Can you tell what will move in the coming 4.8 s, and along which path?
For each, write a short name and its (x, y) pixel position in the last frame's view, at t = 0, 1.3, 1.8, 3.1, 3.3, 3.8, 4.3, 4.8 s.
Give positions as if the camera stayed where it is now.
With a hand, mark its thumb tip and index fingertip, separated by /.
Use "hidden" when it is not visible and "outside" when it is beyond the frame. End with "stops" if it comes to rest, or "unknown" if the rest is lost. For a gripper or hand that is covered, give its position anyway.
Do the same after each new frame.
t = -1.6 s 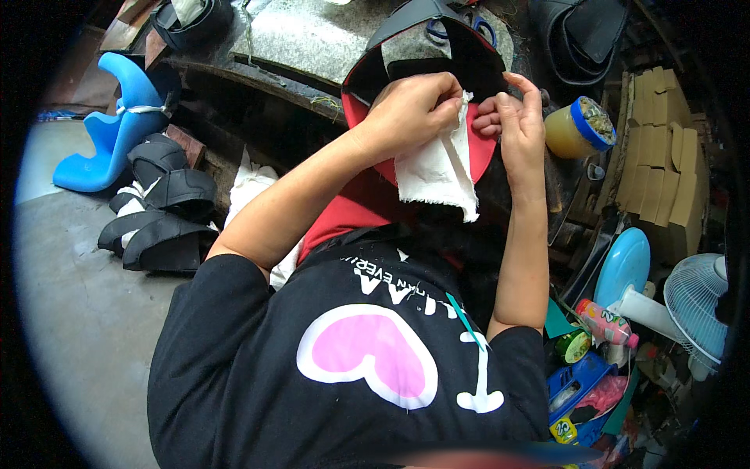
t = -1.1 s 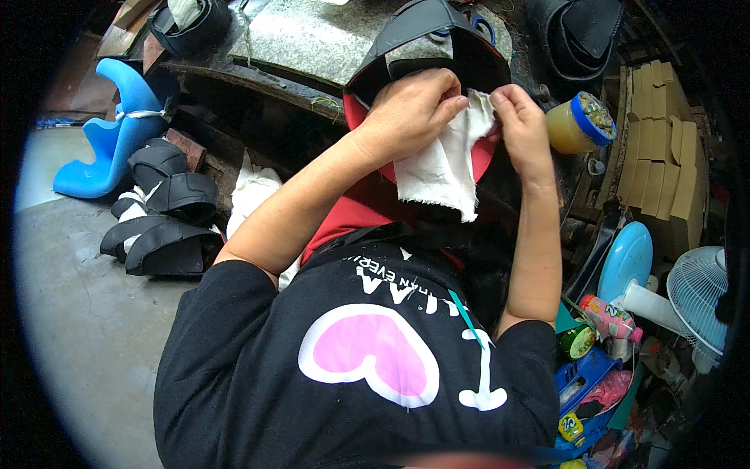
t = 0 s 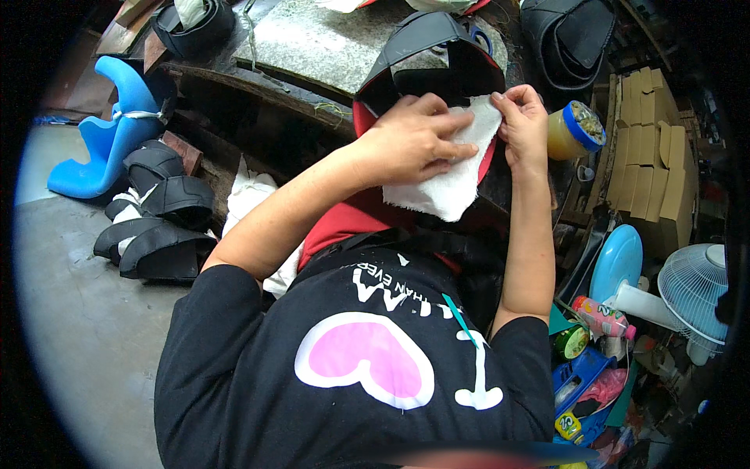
blue-handled scissors: (469, 28) hidden (528, 72) (503, 153) (502, 149) (534, 93) (521, 154) (523, 150)
left hand: (447, 166)/(474, 155) (437, 109)/(444, 60) (421, 96)/(440, 72) (439, 84)/(436, 83) (438, 85)/(435, 86) (447, 79)/(449, 70) (431, 95)/(435, 80) (430, 92)/(435, 75)
right hand: (491, 90)/(499, 94) (449, 24)/(471, 15) (542, 98)/(551, 85) (513, 189)/(532, 154) (511, 180)/(524, 149) (531, 114)/(549, 97) (538, 170)/(522, 153) (518, 163)/(529, 144)

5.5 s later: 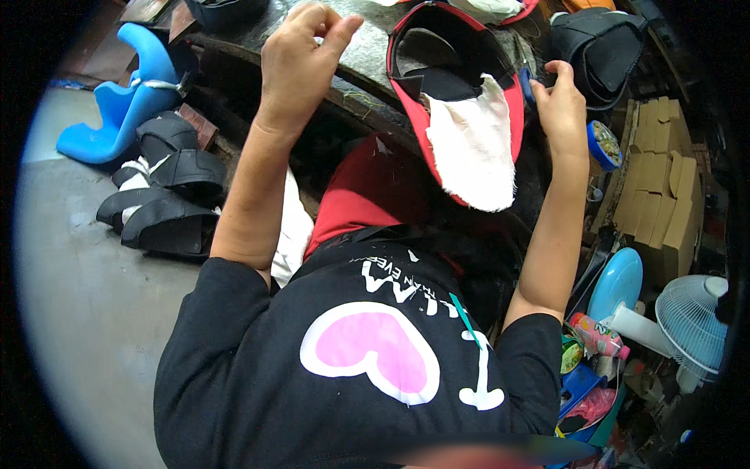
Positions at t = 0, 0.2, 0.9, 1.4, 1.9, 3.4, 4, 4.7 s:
black and red shoe upper with white lining: (461, 104) (461, 104) (462, 90) (464, 90) (470, 89) (481, 117) (459, 89) (478, 92)
left hand: (345, 24)/(342, 28) (369, 42)/(364, 8) (429, 96)/(438, 73) (431, 72)/(431, 59) (443, 82)/(441, 73) (476, 142)/(488, 97) (438, 131)/(462, 65) (472, 104)/(494, 84)
right hand: (536, 79)/(550, 66) (532, 62)/(549, 45) (521, 73)/(542, 40) (478, 91)/(483, 62) (473, 93)/(478, 62) (482, 216)/(484, 181) (503, 63)/(514, 44) (526, 62)/(543, 41)

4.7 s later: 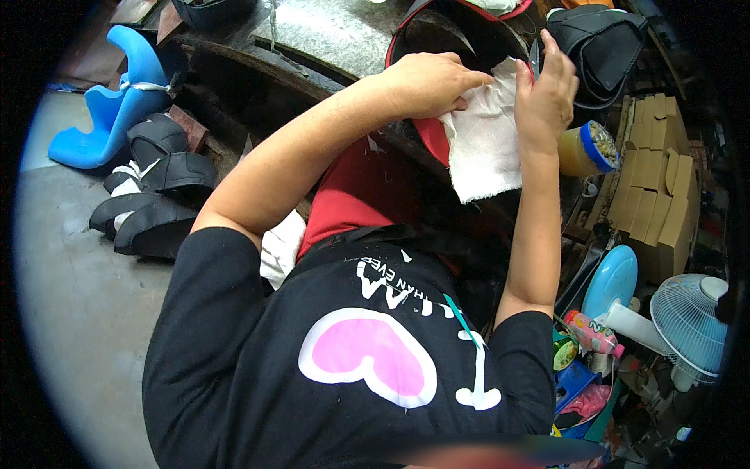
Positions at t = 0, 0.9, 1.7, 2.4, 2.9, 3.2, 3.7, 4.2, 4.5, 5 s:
left hand: (465, 103)/(488, 82) (462, 132)/(492, 61) (422, 92)/(425, 94) (435, 110)/(440, 87) (422, 85)/(415, 77) (434, 97)/(429, 87) (427, 92)/(424, 82) (423, 84)/(417, 80) (419, 87)/(415, 81) (436, 98)/(435, 86)
right hand: (521, 60)/(539, 39) (525, 123)/(515, 101) (475, 97)/(471, 98) (487, 94)/(470, 109) (483, 101)/(468, 105) (480, 102)/(466, 104) (466, 111)/(464, 87) (461, 120)/(439, 101) (462, 124)/(442, 101) (477, 118)/(484, 97)

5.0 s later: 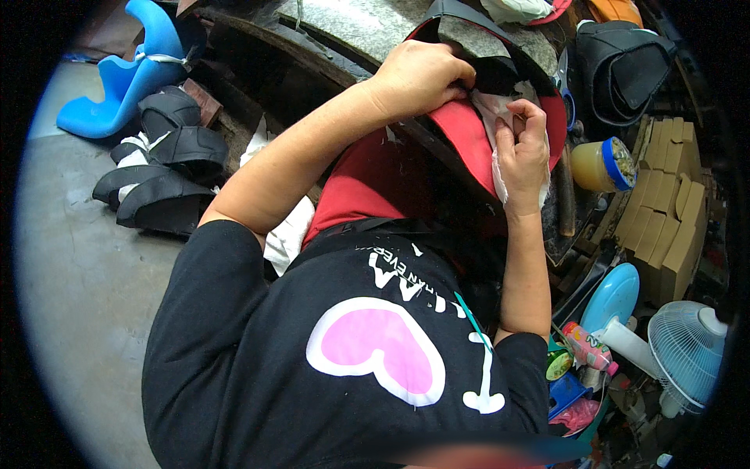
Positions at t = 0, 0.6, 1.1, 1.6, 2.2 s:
left hand: (462, 94)/(462, 82) (459, 88)/(459, 82) (453, 101)/(458, 99) (454, 114)/(468, 103) (454, 116)/(441, 104)
right hand: (502, 120)/(511, 99) (479, 142)/(470, 122) (506, 127)/(502, 102) (500, 118)/(498, 108) (487, 129)/(484, 112)

